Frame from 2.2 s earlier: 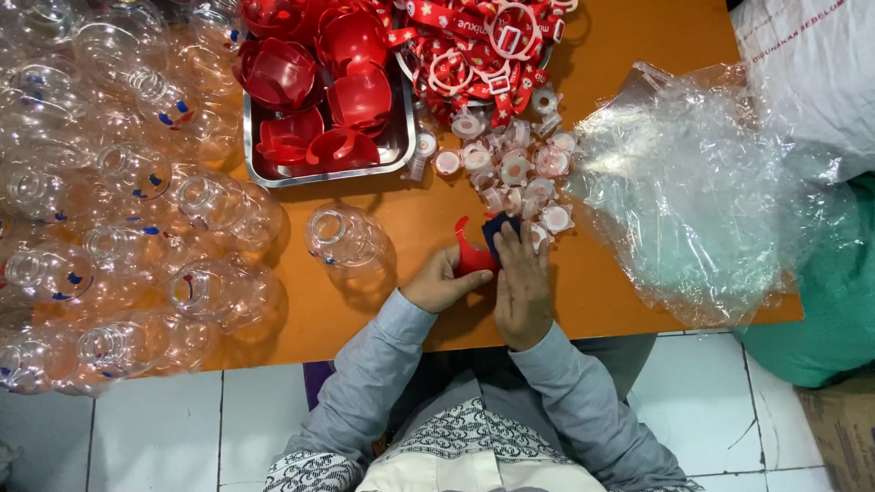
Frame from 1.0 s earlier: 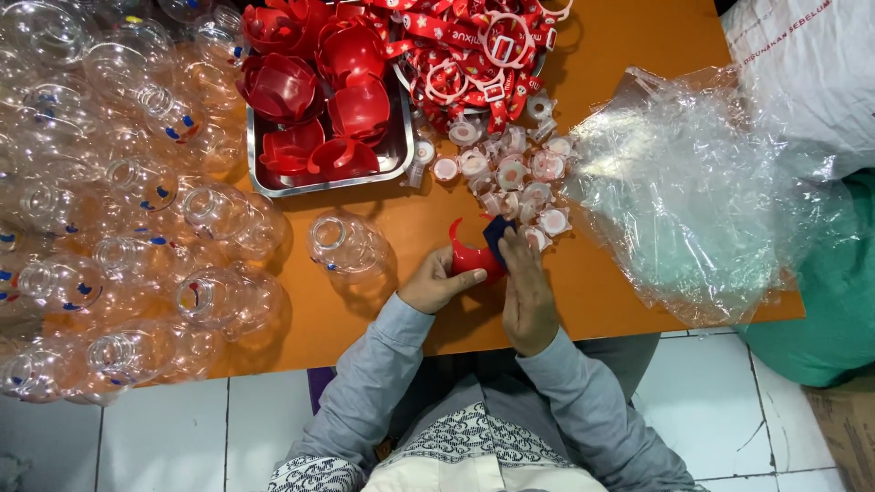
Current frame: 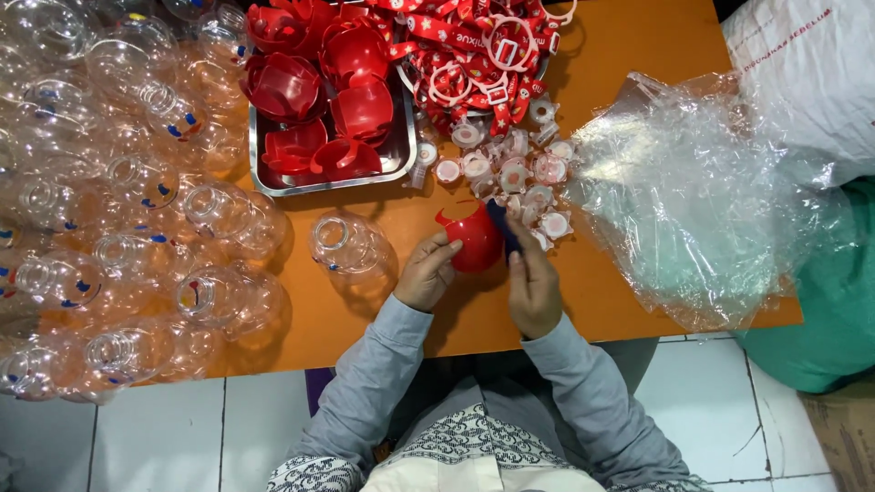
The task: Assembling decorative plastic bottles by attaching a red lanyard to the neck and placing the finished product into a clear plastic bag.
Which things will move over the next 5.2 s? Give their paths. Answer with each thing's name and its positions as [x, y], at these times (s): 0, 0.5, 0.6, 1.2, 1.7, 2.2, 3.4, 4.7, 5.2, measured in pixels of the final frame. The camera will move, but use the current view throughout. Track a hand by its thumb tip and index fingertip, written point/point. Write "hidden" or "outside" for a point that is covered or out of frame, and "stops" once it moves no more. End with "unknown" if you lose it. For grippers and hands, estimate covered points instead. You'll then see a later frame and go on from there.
red plastic cape-shaped shell: [473, 241] [462, 231] [463, 234] [457, 240] [454, 247] [452, 226] [460, 233] [438, 237] [439, 235]
dark blue cloth: [502, 228] [502, 236] [500, 239] [497, 246] [492, 235] [464, 238] [488, 219] [429, 263] [435, 257]
left hand: [461, 242]/[468, 232] [474, 245]/[473, 228] [477, 244]/[474, 230] [469, 240]/[469, 229] [466, 242]/[468, 230] [459, 236]/[466, 234] [439, 228]/[453, 229] [424, 219]/[460, 213] [410, 217]/[461, 218]
right hand: [517, 255]/[510, 221] [472, 271]/[502, 224] [467, 276]/[501, 228] [537, 241]/[511, 234] [530, 231]/[538, 209] [468, 267]/[462, 230] [487, 239]/[495, 199] [424, 263]/[421, 261] [430, 257]/[434, 260]

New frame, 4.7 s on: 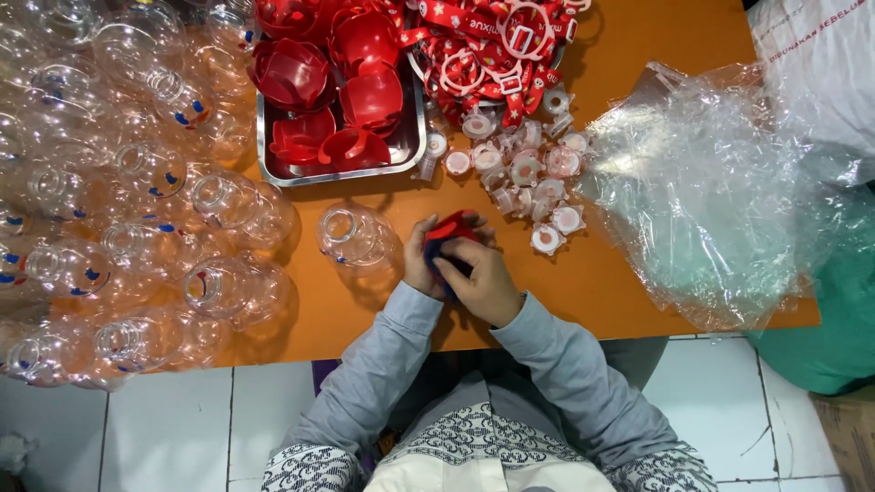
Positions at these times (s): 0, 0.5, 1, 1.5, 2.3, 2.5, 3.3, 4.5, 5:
red plastic cape-shaped shell: [450, 231] [451, 229] [443, 233] [446, 231] [441, 246] [459, 234] [440, 242] [466, 241] [453, 257]
dark blue cloth: [440, 257] [446, 251] [450, 255] [453, 241] [466, 226] [454, 245] [465, 228] [443, 240] [480, 223]
left hand: [436, 212]/[472, 207] [422, 210]/[473, 212] [435, 205]/[462, 213] [426, 215]/[469, 206] [431, 212]/[452, 211] [429, 215]/[470, 207] [429, 218]/[449, 213] [429, 223]/[475, 208] [434, 217]/[465, 210]
right hand: [435, 256]/[432, 254] [441, 251]/[445, 254] [446, 253]/[456, 226] [428, 283]/[433, 256] [426, 303]/[444, 237] [428, 306]/[434, 258] [426, 319]/[444, 246] [447, 301]/[441, 233] [444, 295]/[460, 226]

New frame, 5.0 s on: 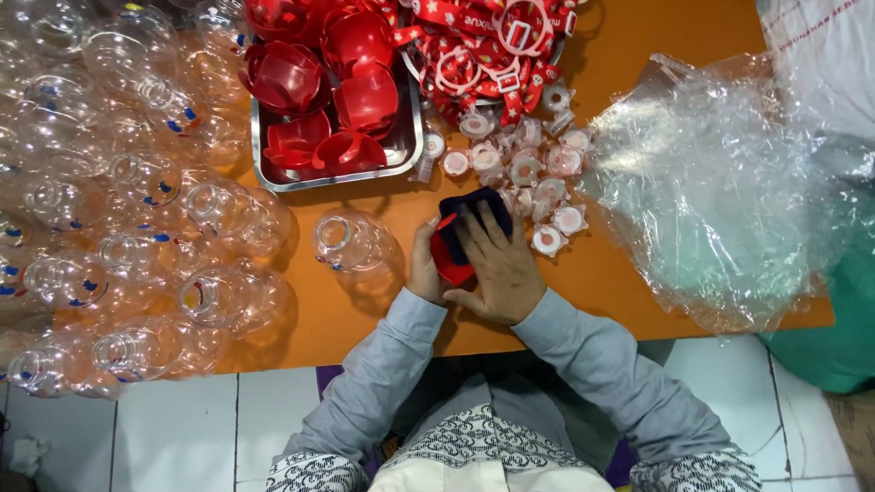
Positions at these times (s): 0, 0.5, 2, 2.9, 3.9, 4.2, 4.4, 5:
red plastic cape-shaped shell: [448, 256] [464, 239] [450, 255] [459, 234] [449, 249] [472, 275] [480, 293] [446, 300]
dark blue cloth: [474, 221] [448, 257] [477, 226] [450, 263] [499, 265] stops
clear snowman bottle: [351, 243] [351, 243] [351, 243] [351, 243] [351, 243] [351, 243] [351, 243] [403, 272]
left hand: [429, 216]/[460, 207] [429, 219]/[472, 207] [435, 214]/[456, 216] [432, 214]/[473, 209] [484, 257]/[437, 216] [471, 291]/[443, 252] [413, 300]/[340, 294] [401, 299]/[378, 238]
right hand: [439, 296]/[454, 225] [437, 315]/[440, 262] [477, 263]/[457, 218] [454, 291]/[439, 260] [509, 273]/[532, 243] [508, 293]/[491, 281] [524, 286]/[500, 286] [468, 268]/[473, 293]

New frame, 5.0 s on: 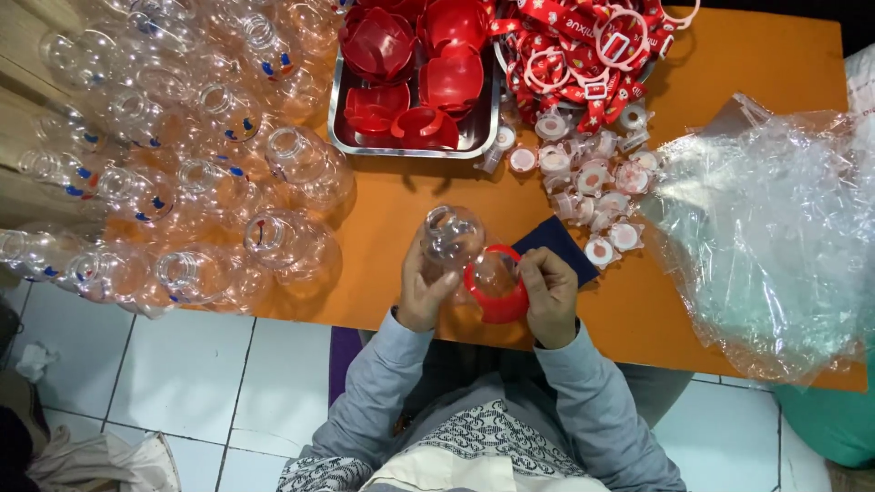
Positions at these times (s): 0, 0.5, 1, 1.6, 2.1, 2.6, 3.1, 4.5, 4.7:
red plastic cape-shaped shell: [498, 284] [510, 304] [521, 262] [510, 203] [511, 213] [524, 219] stops
clear snowman bottle: [462, 249] [491, 280] [498, 250] [503, 209] [503, 217] [516, 224] stops
red lanyard with pink ring: [619, 38] [619, 38] [619, 38] [619, 38] [619, 38] [619, 38] [619, 38] [749, 92] [729, 188]
left hand: [458, 273]/[444, 211] [502, 317]/[489, 231] [493, 287]/[482, 212] [503, 249]/[475, 178] [496, 254]/[476, 185] [500, 254]/[481, 184] [486, 252]/[479, 186] [829, 117]/[874, 33] [833, 151]/outside
right hand: [526, 257]/[523, 283] [518, 260]/[522, 280] [485, 287]/[518, 211] [486, 237]/[503, 191] [488, 256]/[515, 179] [558, 165]/[573, 143] [618, 41]/[658, 16] outside/[843, 80] outside/[843, 137]

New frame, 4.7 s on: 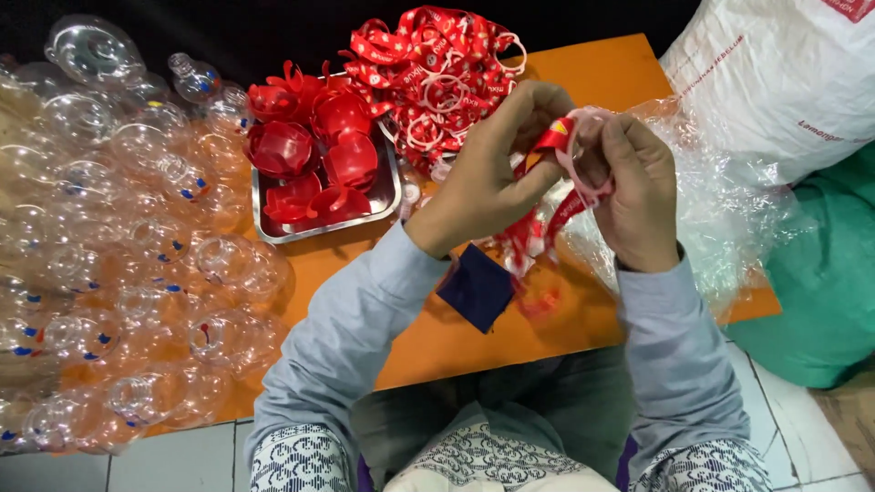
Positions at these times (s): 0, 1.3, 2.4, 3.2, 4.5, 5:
red lanyard with pink ring: [554, 191] [484, 311] [458, 332] [470, 333] [492, 315] [500, 313]
left hand: [562, 156]/[571, 121] [379, 331]/[376, 320] [329, 320]/[330, 318] [416, 353]/[406, 326] [459, 310]/[459, 270] [459, 313]/[460, 276]
right hand: [609, 130]/[582, 141] [567, 263]/[552, 244] [563, 281]/[564, 270] [498, 282]/[492, 280] [507, 251]/[506, 264] [509, 250]/[511, 265]

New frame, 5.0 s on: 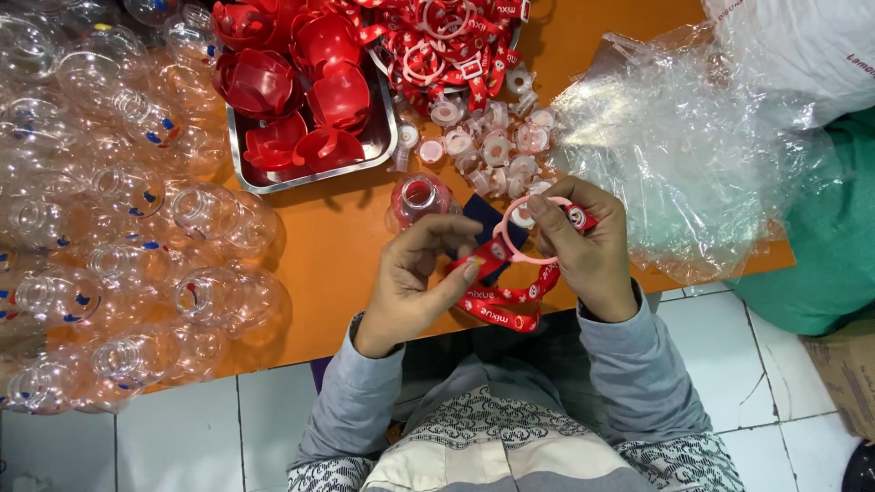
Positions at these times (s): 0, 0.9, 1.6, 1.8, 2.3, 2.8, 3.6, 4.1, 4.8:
red lanyard with pink ring: [517, 267] [524, 231] [485, 253] [494, 253] [468, 260] [440, 247] [392, 183] [419, 206] [420, 234]
left hand: [477, 269]/[477, 227] [391, 260]/[388, 241] [479, 269]/[421, 201] [450, 242]/[433, 190] [420, 237]/[431, 238] [379, 221]/[402, 217] [355, 193]/[346, 186] [354, 203]/[351, 213] [399, 214]/[401, 216]
right hand: [532, 197]/[533, 214] [643, 165]/[652, 160] [468, 270]/[470, 227] [509, 253]/[505, 210] [499, 223]/[496, 238] [488, 196]/[463, 203] [443, 165]/[411, 142] [468, 211]/[445, 177] [412, 213]/[409, 230]

